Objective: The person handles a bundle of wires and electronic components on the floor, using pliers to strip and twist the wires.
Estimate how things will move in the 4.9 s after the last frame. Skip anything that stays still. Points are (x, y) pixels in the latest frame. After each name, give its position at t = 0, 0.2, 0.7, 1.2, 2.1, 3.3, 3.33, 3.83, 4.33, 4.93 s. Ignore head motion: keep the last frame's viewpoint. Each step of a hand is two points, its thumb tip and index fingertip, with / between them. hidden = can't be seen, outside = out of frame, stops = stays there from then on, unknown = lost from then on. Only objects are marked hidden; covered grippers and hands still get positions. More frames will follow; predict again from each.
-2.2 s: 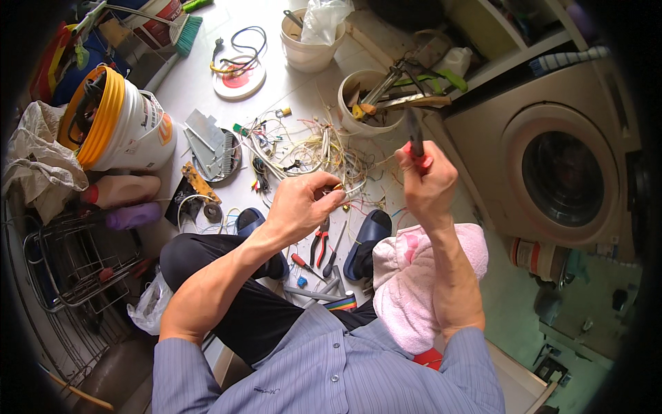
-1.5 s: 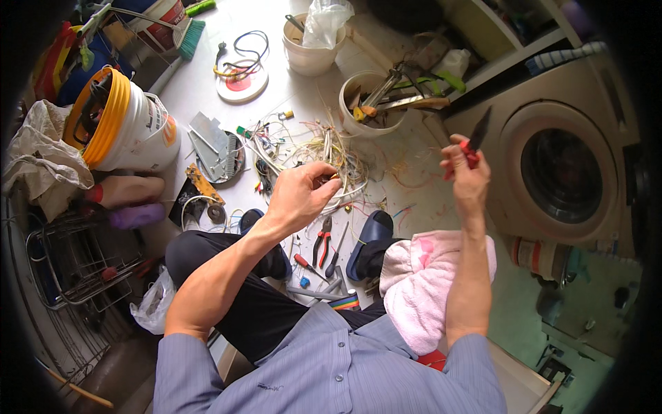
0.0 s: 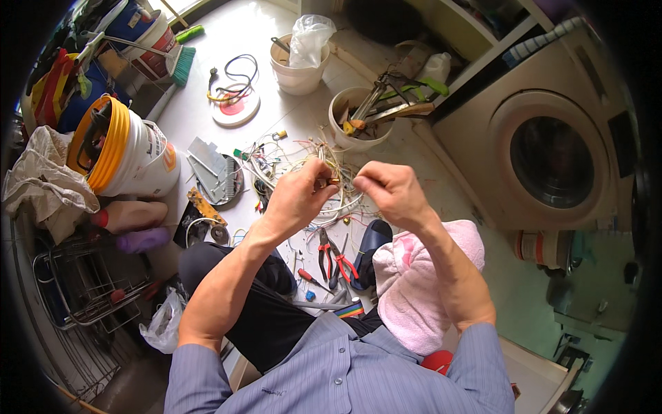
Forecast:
small transformer coil with yellow tape: (333, 181) (340, 177) (348, 181) (378, 213) (374, 212) (390, 221) (392, 224) (397, 234) (393, 235) (392, 228)
thin copper wire strand: (349, 180) (385, 164) (452, 195) (441, 233) (484, 248) hidden hidden hidden (402, 242) (410, 233)
left hand: (336, 189)/(327, 175) (339, 185)/(332, 174) (350, 189)/(343, 177) (380, 220)/(376, 206) (376, 220)/(372, 208) (388, 228)/(387, 216) (390, 230)/(390, 217) (394, 241)/(394, 226) (389, 241)/(392, 227) (387, 234)/(388, 227)
right hand: (362, 180)/(364, 180) (418, 159)/(415, 164) (546, 218)/(543, 219) (507, 256)/(505, 253) (564, 271)/(560, 269) (547, 286)/(545, 286) (541, 289)/(539, 289) (410, 253)/(421, 227) (408, 249)/(403, 250) (426, 236)/(421, 239)

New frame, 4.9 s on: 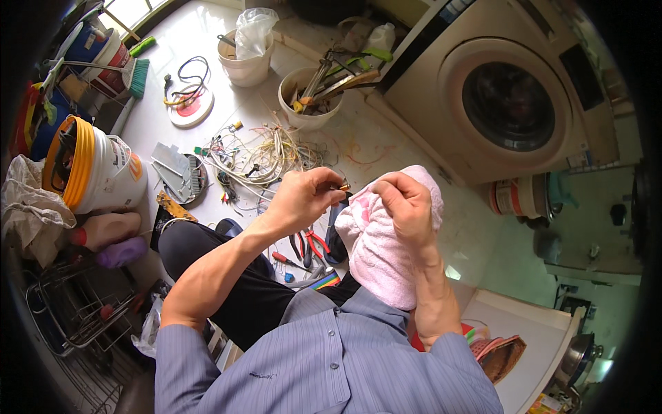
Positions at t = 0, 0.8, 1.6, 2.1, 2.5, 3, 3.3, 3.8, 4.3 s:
small transformer coil with yellow tape: (343, 186) (338, 171) (350, 196) (349, 193) (348, 203) (350, 197) (351, 203) (348, 201) (347, 191)
thin copper wire strand: (362, 187) (367, 176) (364, 190) (356, 192) (356, 195) (355, 200) (362, 206) (365, 207) (386, 201)
left hand: (339, 193)/(340, 187) (337, 175)/(340, 173) (345, 201)/(345, 191) (343, 199)/(343, 192) (345, 208)/(345, 199) (347, 201)/(346, 195) (349, 207)/(350, 196) (343, 205)/(345, 195) (343, 198)/(340, 194)
right hand: (378, 186)/(373, 191) (398, 173)/(390, 180) (408, 156)/(396, 164) (361, 199)/(364, 193) (364, 192)/(368, 190) (362, 206)/(361, 205) (370, 203)/(368, 205) (381, 210)/(379, 211) (421, 208)/(421, 209)

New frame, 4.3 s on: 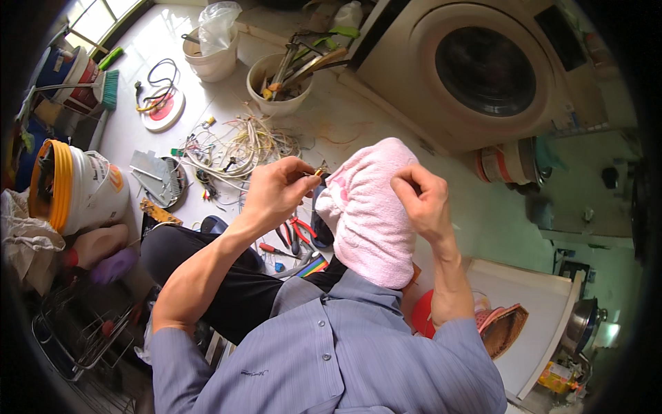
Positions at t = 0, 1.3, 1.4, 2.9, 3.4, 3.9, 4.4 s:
thin copper wire strand: (360, 177) (389, 170) (384, 175) (333, 173) (354, 174) (369, 187) (353, 182)
right hand: (398, 181)/(398, 182) (470, 171)/(465, 173) (448, 183)/(446, 183) (348, 173)/(342, 175) (394, 172)/(387, 176) (420, 207)/(418, 207) (335, 181)/(343, 133)

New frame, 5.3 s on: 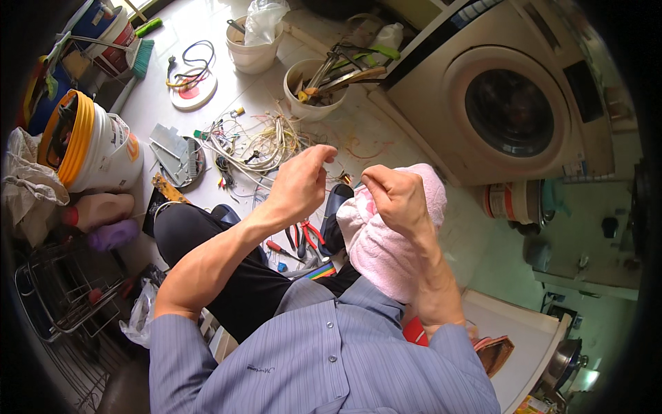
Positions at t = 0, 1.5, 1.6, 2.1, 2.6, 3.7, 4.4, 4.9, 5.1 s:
small transformer coil with yellow tape: (344, 178) hidden hidden hidden hidden hidden hidden (343, 169) (339, 159)
thin copper wire strand: (357, 180) (349, 183) (348, 184) (356, 181) (361, 183) (366, 191) (339, 175) (355, 166) (376, 158)
left hand: (322, 168)/(333, 152) (309, 145)/(317, 139) (309, 145)/(317, 139) (308, 145)/(317, 139) (308, 146)/(315, 141) (351, 166)/(348, 175) (330, 148)/(343, 158) (338, 174)/(348, 165) (337, 165)/(342, 160)
right hand: (366, 178)/(368, 179) (361, 177)/(362, 173) (360, 177)/(361, 175) (377, 174)/(374, 172) (385, 177)/(384, 174) (396, 250)/(401, 233) (351, 173)/(340, 177) (371, 161)/(359, 162) (363, 170)/(360, 173)

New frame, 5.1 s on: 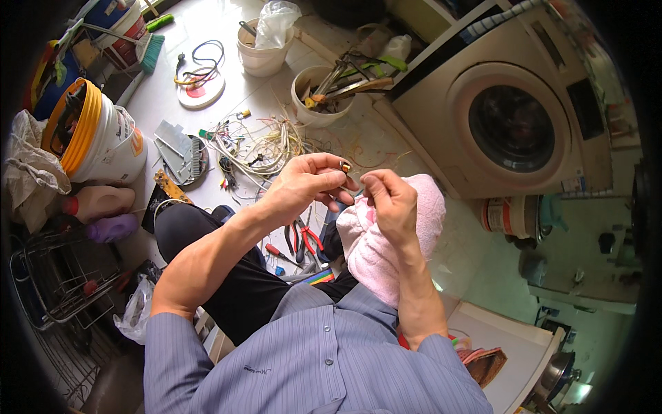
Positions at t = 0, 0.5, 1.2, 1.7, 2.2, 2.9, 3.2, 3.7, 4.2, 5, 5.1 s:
small transformer coil with yellow tape: (345, 167) (346, 180) (326, 150) (346, 173) (324, 171) (345, 192) (337, 188) (337, 190) (349, 184) (344, 178) (344, 177)
thin copper wire strand: (381, 168) (407, 161) (365, 166) (351, 195) (369, 172) (359, 170) (360, 170) (367, 160) (405, 140) (373, 169) (373, 169)
left hand: (343, 172)/(348, 168) (341, 183)/(345, 175) (335, 162)/(328, 155) (348, 187)/(340, 176) (326, 178)/(338, 153) (316, 153)/(322, 139) (316, 156)/(323, 143) (325, 193)/(338, 162) (351, 190)/(355, 186) (349, 184)/(355, 179) (349, 184)/(356, 179)
right hand: (367, 179)/(364, 181) (409, 162)/(398, 169) (413, 176)/(396, 180) (357, 203)/(357, 201) (386, 179)/(389, 179) (379, 168)/(383, 167) (383, 168)/(385, 166) (389, 164)/(390, 164) (422, 142)/(422, 144) (395, 160)/(387, 168) (396, 160)/(389, 168)

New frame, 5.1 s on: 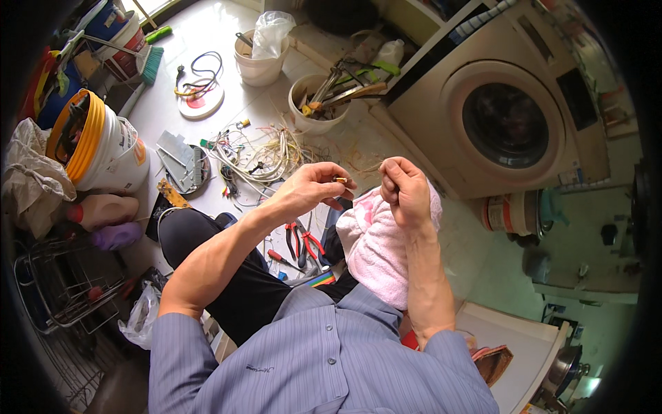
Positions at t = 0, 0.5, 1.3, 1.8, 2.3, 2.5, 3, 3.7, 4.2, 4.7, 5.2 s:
small transformer coil with yellow tape: (340, 180) (342, 172) (370, 199) (373, 198) (372, 182) (366, 184) (372, 189) (373, 201) (368, 195) (366, 188) (366, 188)
thin copper wire strand: (368, 171) (434, 191) (448, 263) hidden hidden hidden hidden hidden hidden hidden hidden
left hand: (346, 186)/(352, 181) (345, 178)/(346, 171) (362, 214)/(368, 188) (372, 213)/(377, 192) (371, 202)/(373, 175) (370, 201)/(371, 175) (368, 191)/(371, 181) (366, 200)/(365, 194) (361, 191)/(358, 195) (357, 182)/(355, 188) (359, 187)/(356, 187)
right hand: (390, 161)/(383, 169) (449, 196)/(445, 201) (456, 257)/(453, 263) (437, 256)/(432, 253) (400, 197)/(403, 177) (372, 200)/(375, 178) (380, 194)/(379, 189) (382, 205)/(382, 199) (405, 202)/(407, 199) (399, 201)/(407, 178) (371, 196)/(374, 190)

